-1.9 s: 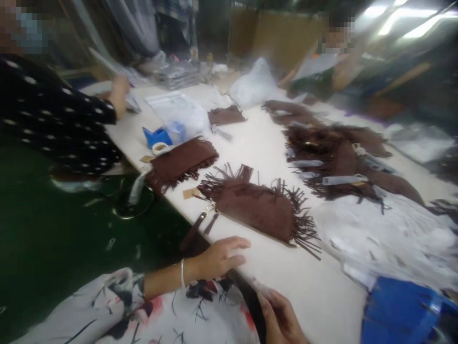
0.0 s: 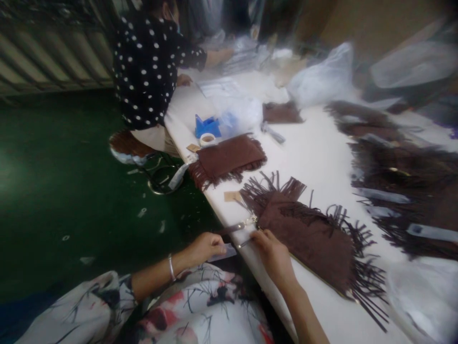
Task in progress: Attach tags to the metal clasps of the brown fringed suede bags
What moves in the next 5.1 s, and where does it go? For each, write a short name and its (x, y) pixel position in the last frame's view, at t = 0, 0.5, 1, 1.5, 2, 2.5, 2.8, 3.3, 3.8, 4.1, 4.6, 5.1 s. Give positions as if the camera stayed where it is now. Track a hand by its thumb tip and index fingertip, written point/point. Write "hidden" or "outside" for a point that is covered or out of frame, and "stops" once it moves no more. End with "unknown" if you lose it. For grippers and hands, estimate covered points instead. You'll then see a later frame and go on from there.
brown fringed suede bag: (308, 236) (308, 237) (307, 237) (308, 238) (308, 238) (297, 240) (295, 240) (295, 242) stops
small clear plastic sleeve: (225, 252) (230, 252) (232, 252) (232, 251) (237, 250) (229, 255) (227, 256) (235, 262) (232, 272) (235, 273) stops
left hand: (228, 251)/(223, 253) (231, 251)/(227, 254) (233, 253)/(228, 256) (234, 252)/(232, 255) (243, 252)/(241, 253) (228, 251)/(227, 256) (229, 255)/(226, 257) (241, 252)/(239, 252) (240, 261)/(242, 256) (243, 257)/(241, 256) (243, 255)/(240, 256) (248, 253)/(241, 255)
right hand: (258, 241)/(251, 239) (259, 243)/(251, 240) (258, 243)/(251, 239) (258, 243)/(251, 241) (256, 244)/(251, 242) (244, 254)/(237, 249) (253, 254)/(247, 243) (244, 266)/(238, 263) (246, 266)/(240, 270) (249, 265)/(244, 274) (253, 259)/(248, 264) (252, 266)/(250, 263)

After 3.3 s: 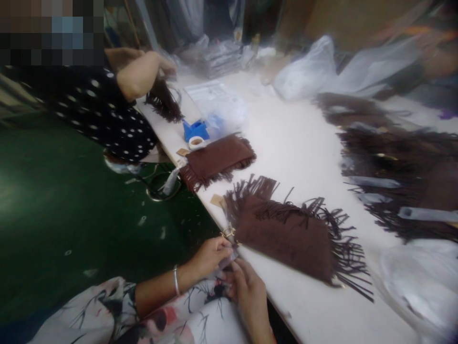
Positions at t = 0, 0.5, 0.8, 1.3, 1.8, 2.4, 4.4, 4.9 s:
brown fringed suede bag: (286, 236) (285, 237) (285, 237) (284, 237) (283, 237) (284, 237) (275, 235) (280, 238)
small clear plastic sleeve: (228, 261) (226, 271) (228, 272) (231, 268) (231, 272) hidden (230, 271) (229, 272)
left hand: (233, 251)/(232, 251) (233, 259)/(235, 255) (235, 255)/(234, 255) (234, 253)/(234, 254) (239, 251)/(233, 254) (236, 253)/(237, 260) (241, 262)/(235, 254) unknown
right hand: (236, 264)/(232, 262) (238, 263)/(234, 269) (241, 262)/(238, 273) (245, 256)/(242, 262) (244, 263)/(244, 260) (239, 261)/(237, 260) outside outside

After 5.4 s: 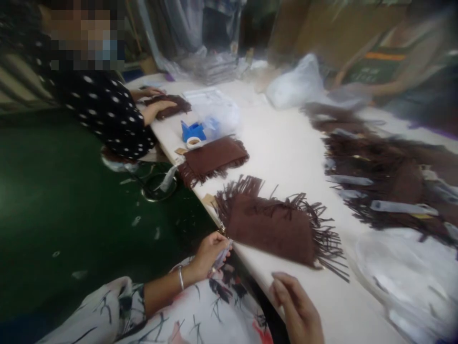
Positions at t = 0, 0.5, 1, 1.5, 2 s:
right hand: (289, 299)/(287, 292) (234, 245)/(228, 245) (233, 244)/(227, 245) (235, 247)/(225, 242) (236, 244)/(231, 240)

